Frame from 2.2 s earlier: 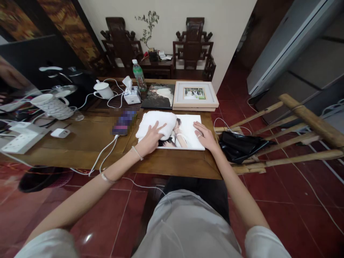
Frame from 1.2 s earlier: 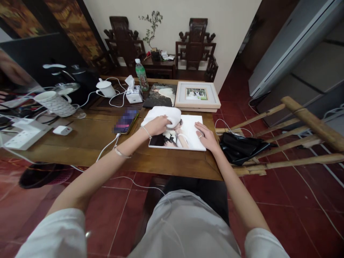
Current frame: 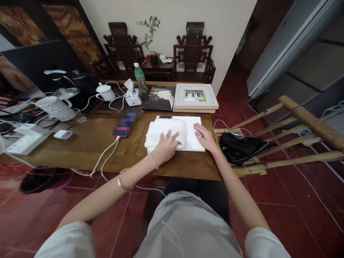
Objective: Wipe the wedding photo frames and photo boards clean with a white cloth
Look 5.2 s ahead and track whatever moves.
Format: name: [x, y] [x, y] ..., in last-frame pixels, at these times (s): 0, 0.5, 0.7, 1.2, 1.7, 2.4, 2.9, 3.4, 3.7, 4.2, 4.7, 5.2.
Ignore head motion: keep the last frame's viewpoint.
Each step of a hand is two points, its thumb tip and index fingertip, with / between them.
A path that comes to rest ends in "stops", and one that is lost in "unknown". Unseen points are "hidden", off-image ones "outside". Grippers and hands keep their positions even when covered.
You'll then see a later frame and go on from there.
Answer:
folded white cloth: [167, 135] [169, 133] [170, 120] [172, 147] [175, 121] [172, 140] [184, 142] [171, 124] [191, 119] [162, 119] [169, 141] [163, 131]
left hand: [171, 146]/[176, 145] [175, 142]/[180, 142] [178, 126]/[180, 126] [180, 159]/[184, 158] [183, 128]/[186, 127] [180, 150]/[183, 150] [191, 156]/[196, 156] [181, 130]/[185, 129] [197, 123]/[198, 124] [169, 125]/[172, 125] [170, 151]/[178, 151] [162, 145]/[171, 146]
right hand: [195, 132]/[191, 127] [195, 132]/[191, 126] [195, 132]/[191, 126] [195, 132]/[191, 127] [195, 132]/[191, 127] [195, 132]/[191, 126] [201, 127]/[195, 122] [193, 133]/[189, 126] stops

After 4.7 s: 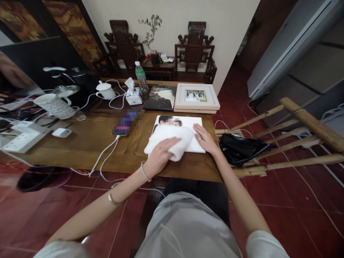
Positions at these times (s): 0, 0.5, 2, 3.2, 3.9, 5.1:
folded white cloth: [169, 141] [163, 131] [160, 144] [172, 124] [174, 146] [178, 128]
left hand: [171, 152]/[179, 151] [162, 145]/[171, 146] [160, 158]/[169, 159] [179, 134]/[184, 131] [183, 160]/[187, 158] [185, 139]/[190, 138]
right hand: [194, 134]/[191, 126] [194, 134]/[191, 126] [194, 134]/[190, 126] [194, 134]/[191, 126] [194, 134]/[190, 126] [199, 129]/[196, 121]

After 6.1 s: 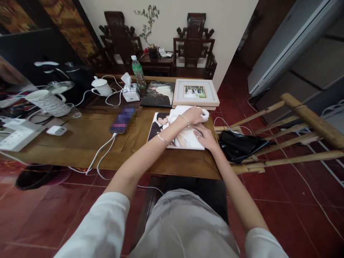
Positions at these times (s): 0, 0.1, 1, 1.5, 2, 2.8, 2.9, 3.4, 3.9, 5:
folded white cloth: [188, 115] [185, 116] [174, 134] [172, 122] [173, 143] [170, 147] [169, 146] [164, 116] [165, 145] [153, 137]
left hand: [199, 117]/[198, 120] [196, 117]/[196, 119] [181, 146]/[186, 145] [180, 132]/[186, 130] [180, 155]/[186, 154] [175, 160]/[181, 161] [171, 161]/[179, 162] [170, 124]/[176, 124] [164, 161]/[172, 164] [153, 151]/[163, 152]

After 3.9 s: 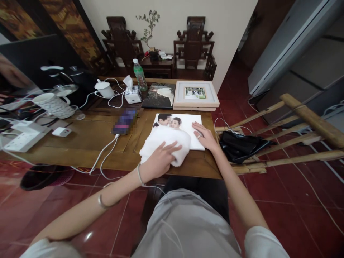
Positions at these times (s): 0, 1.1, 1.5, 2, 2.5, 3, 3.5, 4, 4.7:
folded white cloth: [166, 145] [154, 138] [156, 116] [169, 149] [167, 118] [169, 141] [172, 121] [171, 133] [182, 148]
left hand: [165, 161]/[173, 164] [154, 151]/[164, 152] [159, 124]/[166, 123] [170, 164]/[178, 167] [174, 127]/[179, 127] [176, 152]/[181, 151] [177, 131]/[183, 131] [176, 143]/[183, 143] [189, 162]/[194, 163]

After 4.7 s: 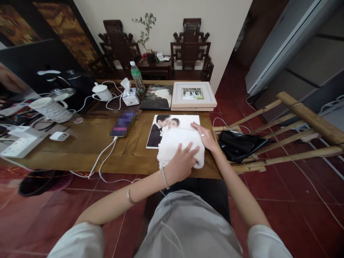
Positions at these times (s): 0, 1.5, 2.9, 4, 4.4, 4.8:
folded white cloth: [181, 148] [154, 145] [163, 134] [164, 122] [173, 146] [169, 129]
left hand: [188, 163]/[193, 163] [156, 160]/[164, 161] [165, 146]/[172, 147] [173, 131]/[178, 128] [180, 160]/[185, 159] [177, 138]/[182, 137]

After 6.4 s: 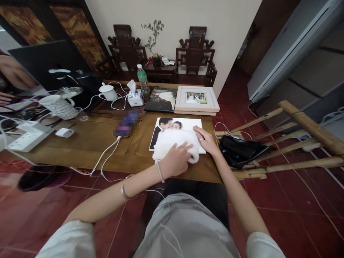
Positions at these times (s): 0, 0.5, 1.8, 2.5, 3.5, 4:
folded white cloth: [176, 146] [191, 122] [158, 127] [159, 151] [170, 144] [173, 122]
left hand: [185, 158]/[189, 157] [200, 125]/[200, 127] [163, 135]/[168, 135] [161, 167]/[169, 168] [174, 157]/[182, 157] [180, 133]/[185, 132]

